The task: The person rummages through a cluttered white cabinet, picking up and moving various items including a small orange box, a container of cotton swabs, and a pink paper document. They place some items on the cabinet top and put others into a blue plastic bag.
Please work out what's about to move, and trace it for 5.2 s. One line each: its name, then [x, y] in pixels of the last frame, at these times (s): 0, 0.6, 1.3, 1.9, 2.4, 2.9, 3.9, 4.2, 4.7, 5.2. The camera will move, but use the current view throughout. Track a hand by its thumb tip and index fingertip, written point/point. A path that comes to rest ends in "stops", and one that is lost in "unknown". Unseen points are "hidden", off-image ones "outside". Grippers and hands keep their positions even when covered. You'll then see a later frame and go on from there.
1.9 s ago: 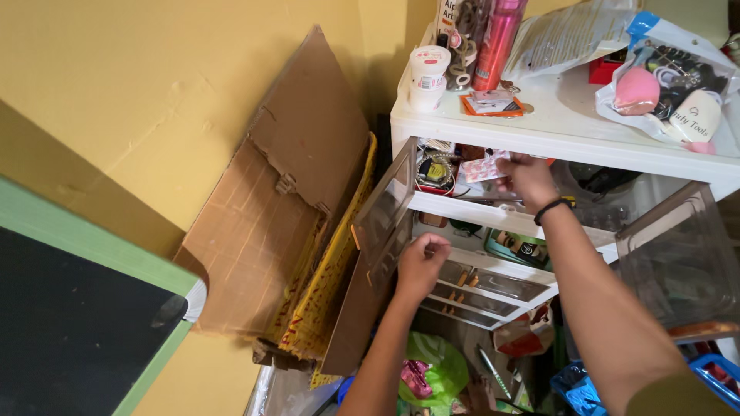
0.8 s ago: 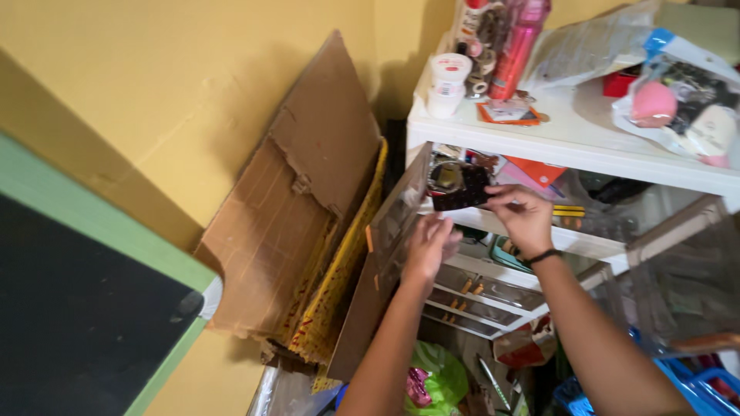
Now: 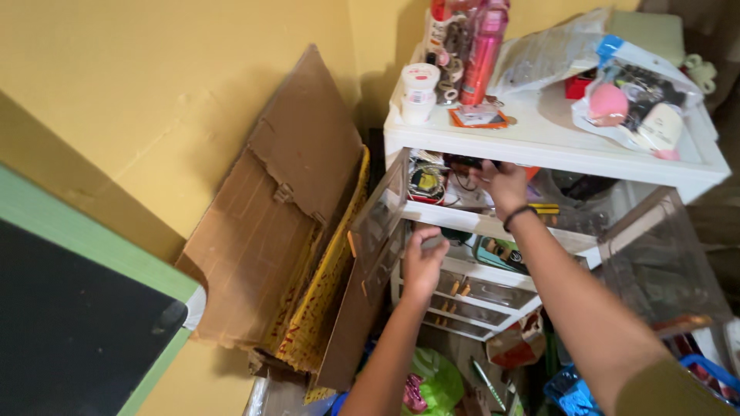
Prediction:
yellow and black screwdriver: [543, 207] [543, 207] [543, 207] [543, 207] [543, 207] [518, 209] [472, 212] stops
left hand: [447, 244]/[437, 233] [408, 255]/[404, 248] [460, 257]/[457, 250] [451, 256]/[449, 249] [443, 259]/[439, 253] [444, 261]/[441, 255] [455, 262]/[453, 257] [462, 264]/[459, 258] stops
right hand: [486, 163]/[484, 157] [431, 150]/[432, 145] [468, 206]/[478, 200] [488, 175]/[486, 169] [435, 203]/[438, 201] [483, 203]/[484, 192] [476, 215]/[474, 208] [476, 212]/[471, 213] [473, 214]/[476, 211] [472, 215]/[477, 218]

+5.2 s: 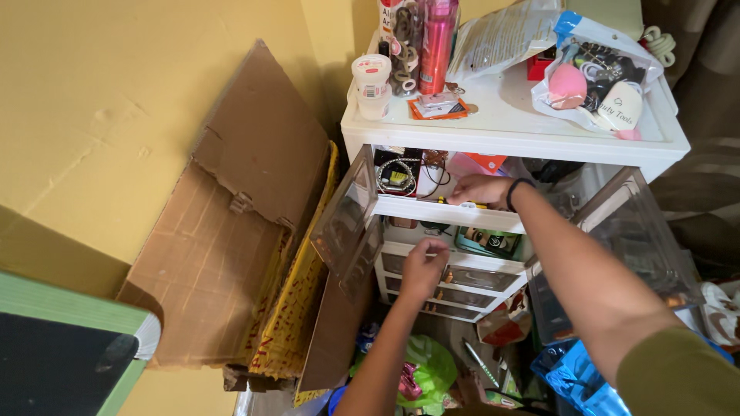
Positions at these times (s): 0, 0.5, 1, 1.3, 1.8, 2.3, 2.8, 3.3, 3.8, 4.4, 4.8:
black hair clips: hidden hidden hidden [443, 199] [513, 142] [490, 85] stops
yellow and black screwdriver: [453, 201] [453, 201] [453, 201] [453, 201] [453, 201] [453, 201] [456, 190] [457, 187] [457, 189] [467, 193] [467, 193]
second yellow and black screwdriver: [462, 207] [462, 207] [462, 207] [462, 207] [462, 207] [462, 207] [452, 191] [466, 185] [459, 191] [468, 198] [468, 198]
left hand: [446, 252]/[443, 247] [445, 248]/[443, 243] [425, 240]/[414, 229] [440, 211]/[439, 192] [489, 201]/[463, 159] [421, 209]/[415, 197] [424, 208]/[423, 202] [447, 212]/[440, 206] [431, 206]/[427, 205] [440, 207]/[442, 210] [438, 185]/[442, 181]
right hand: [448, 202]/[455, 204] [438, 198]/[435, 192] [432, 181]/[443, 175] [447, 193]/[457, 188] [526, 146]/[532, 135] [479, 184]/[485, 188] [464, 197]/[487, 181] [471, 205]/[472, 210] [468, 215]/[472, 214] [491, 199]/[488, 194] [498, 196]/[495, 190]

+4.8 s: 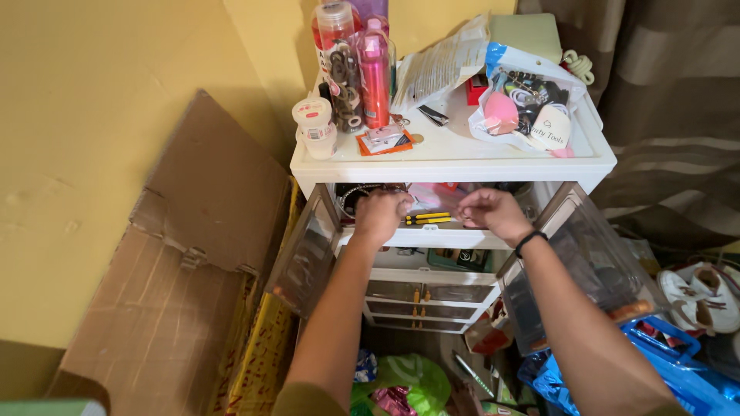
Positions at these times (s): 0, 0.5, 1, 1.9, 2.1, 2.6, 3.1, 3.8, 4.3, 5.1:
clear tube of hair ties: [343, 82] [343, 82] [343, 82] [385, 61] [405, 223] [401, 268] [407, 322] [404, 298] [428, 295] [425, 261]
clear round tube lid: [334, 15] [334, 15] [334, 15] [399, 140] [416, 172] [410, 239] [419, 252] [420, 230] [453, 177] [447, 190]
left hand: [406, 208]/[410, 204] [437, 212]/[445, 206] [396, 221]/[410, 210] [398, 259]/[375, 235] [421, 245]/[366, 213] [419, 289]/[410, 253] [430, 315]/[433, 285] [426, 281]/[425, 255] [440, 267]/[440, 246] [443, 250]/[432, 224]
right hand: [466, 213]/[463, 207] [478, 209]/[478, 205] [451, 205]/[445, 204] [443, 39]/[459, 23] [394, 188]/[423, 156] [392, 246]/[415, 240] [399, 252]/[418, 249] [409, 222]/[416, 221] [451, 170]/[441, 187] [461, 157]/[431, 192]

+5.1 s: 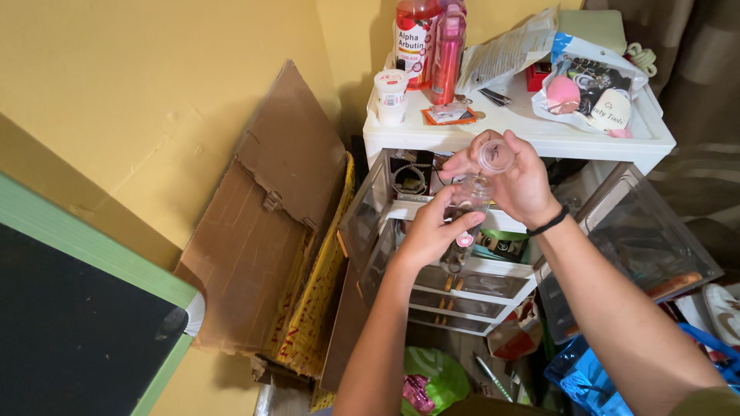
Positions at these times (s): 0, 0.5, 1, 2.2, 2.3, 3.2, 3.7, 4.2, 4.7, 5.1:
clear tube of hair ties: [464, 225] [459, 209] [450, 248] [462, 210] [450, 228] [442, 233] [473, 171] [472, 172] hidden hidden
clear round tube lid: [495, 156] [499, 144] [470, 195] [473, 182] [471, 193] [429, 202] hidden hidden hidden hidden
left hand: [482, 216]/[472, 195] [476, 207]/[462, 182] [461, 206]/[479, 216] [478, 221]/[458, 198] [479, 226]/[464, 205] [438, 212]/[428, 208] [428, 231]/[423, 221] [414, 239]/[412, 229] [407, 245]/[406, 238] [410, 248]/[409, 240]
right hand: [510, 128]/[479, 158] [510, 128]/[483, 145] [473, 191]/[467, 185] [469, 182]/[481, 190] [467, 192]/[476, 190] [440, 257]/[442, 232] [475, 167]/[481, 156] [477, 164]/[485, 151] [441, 154]/[442, 148] [454, 161]/[455, 155]

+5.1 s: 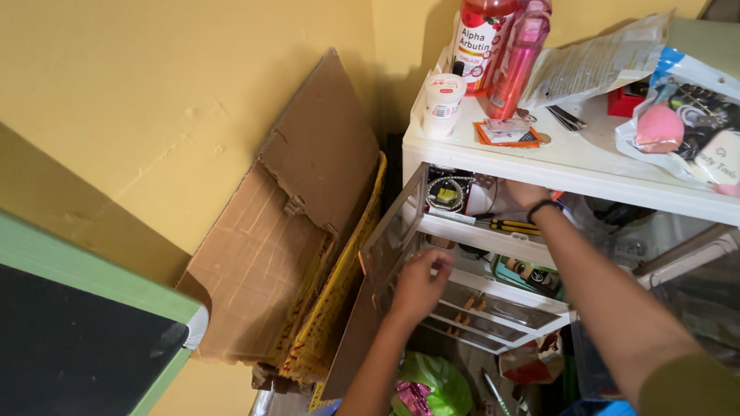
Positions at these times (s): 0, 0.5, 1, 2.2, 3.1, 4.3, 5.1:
orange envelope: [556, 195] hidden hidden hidden [541, 166] [551, 194] [548, 224]
clear bag of cotton swabs: hidden hidden hidden hidden [507, 236] [502, 256] [517, 257]
left hand: [447, 269]/[448, 260] [453, 276]/[453, 267] [455, 277]/[456, 268] [467, 269]/[466, 261] [518, 253]/[501, 212] [516, 269]/[499, 233] [491, 256]/[506, 238]
right hand: [503, 170]/[505, 163] [515, 172]/[519, 171] [493, 175]/[492, 164] [489, 154]/[490, 147] [567, 166]/[589, 157] [575, 192]/[584, 180] [600, 244]/[589, 232]

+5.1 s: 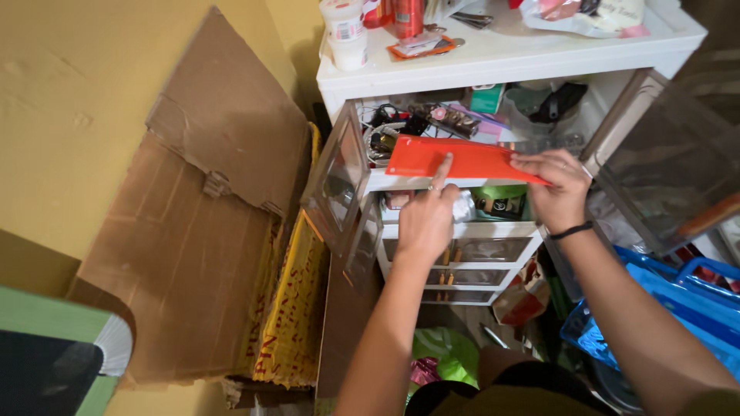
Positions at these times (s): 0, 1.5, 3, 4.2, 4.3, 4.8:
orange envelope: [462, 159] [441, 178] hidden hidden hidden [424, 84]
clear bag of cotton swabs: [461, 207] [417, 215] [450, 228] [468, 220] [462, 209] [462, 209]
left hand: [439, 213]/[447, 192] [432, 199]/[403, 197] [465, 240]/[445, 218] [479, 228]/[456, 207] [478, 220]/[453, 199] [475, 220]/[453, 198]
right hand: [529, 172]/[515, 163] [467, 225]/[458, 174] [462, 79]/[459, 67] [446, 51]/[444, 40] [447, 50]/[444, 39] [451, 64]/[448, 53]

